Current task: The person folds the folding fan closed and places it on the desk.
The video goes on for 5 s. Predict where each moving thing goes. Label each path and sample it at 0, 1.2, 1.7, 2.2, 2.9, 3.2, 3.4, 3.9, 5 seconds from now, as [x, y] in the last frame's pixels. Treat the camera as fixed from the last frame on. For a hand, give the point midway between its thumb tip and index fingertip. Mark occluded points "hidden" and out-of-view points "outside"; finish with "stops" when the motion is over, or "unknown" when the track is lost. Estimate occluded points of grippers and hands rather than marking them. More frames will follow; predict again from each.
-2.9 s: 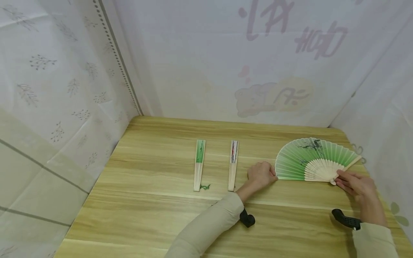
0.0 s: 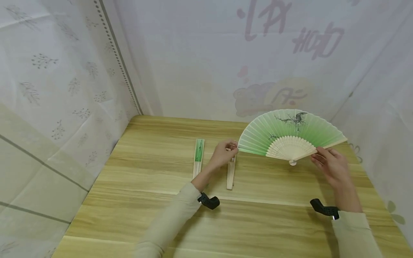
green bamboo folding fan: [292, 135] [240, 130] [237, 131] [236, 130] [236, 131] [236, 132] stops
left hand: [234, 149] [185, 140] [184, 139] [183, 137] [185, 132] [186, 130] [186, 130] [187, 129] [191, 128]
right hand: [315, 149] [264, 146] [261, 147] [259, 146] [257, 146] [256, 146] [256, 146] [255, 144] [253, 142]

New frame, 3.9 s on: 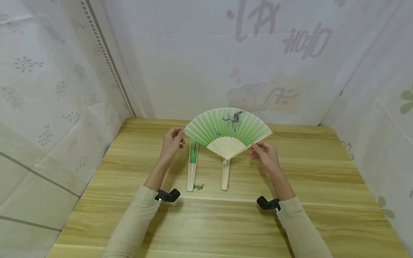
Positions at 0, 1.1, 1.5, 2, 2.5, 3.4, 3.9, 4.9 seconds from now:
left hand: [179, 131] [183, 129] [184, 128] [186, 128] [187, 128] [190, 127] stops
right hand: [248, 145] [246, 143] [245, 143] [244, 142] [242, 142] [240, 141] [238, 142] [234, 145]

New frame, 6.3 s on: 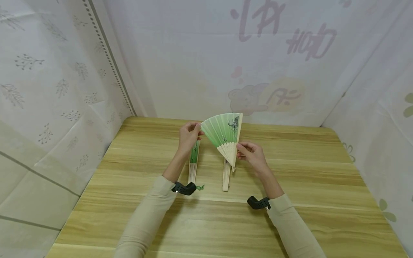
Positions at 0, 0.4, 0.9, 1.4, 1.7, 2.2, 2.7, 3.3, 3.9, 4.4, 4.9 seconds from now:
left hand: [195, 125] [197, 124] [201, 122] [204, 121] [205, 121] [207, 121] [211, 126] [212, 127] [212, 128] [214, 131] [215, 132]
right hand: [232, 146] [232, 147] [231, 148] [230, 148] [229, 148] [228, 149] [226, 149] [226, 149] stops

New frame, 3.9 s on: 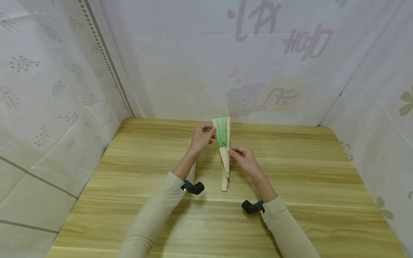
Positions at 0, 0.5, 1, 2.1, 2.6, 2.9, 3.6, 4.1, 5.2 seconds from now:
green bamboo folding fan: [223, 145] [223, 146] [223, 147] [225, 149] [228, 150] [228, 149] [231, 151] [238, 153] [255, 165]
left hand: [210, 129] [212, 132] [213, 133] [216, 135] [220, 146] [221, 149] [223, 152] [230, 153] [247, 167]
right hand: [223, 151] [222, 152] [222, 152] [221, 153] [223, 153] [224, 152] [230, 152] [238, 153] [254, 165]

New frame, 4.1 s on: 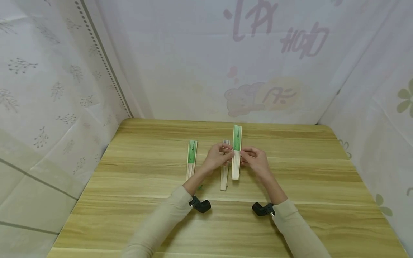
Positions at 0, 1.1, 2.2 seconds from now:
green bamboo folding fan: [237, 152] [253, 164] [257, 169]
left hand: [229, 152] [246, 165] [250, 170]
right hand: [236, 152] [252, 164] [256, 170]

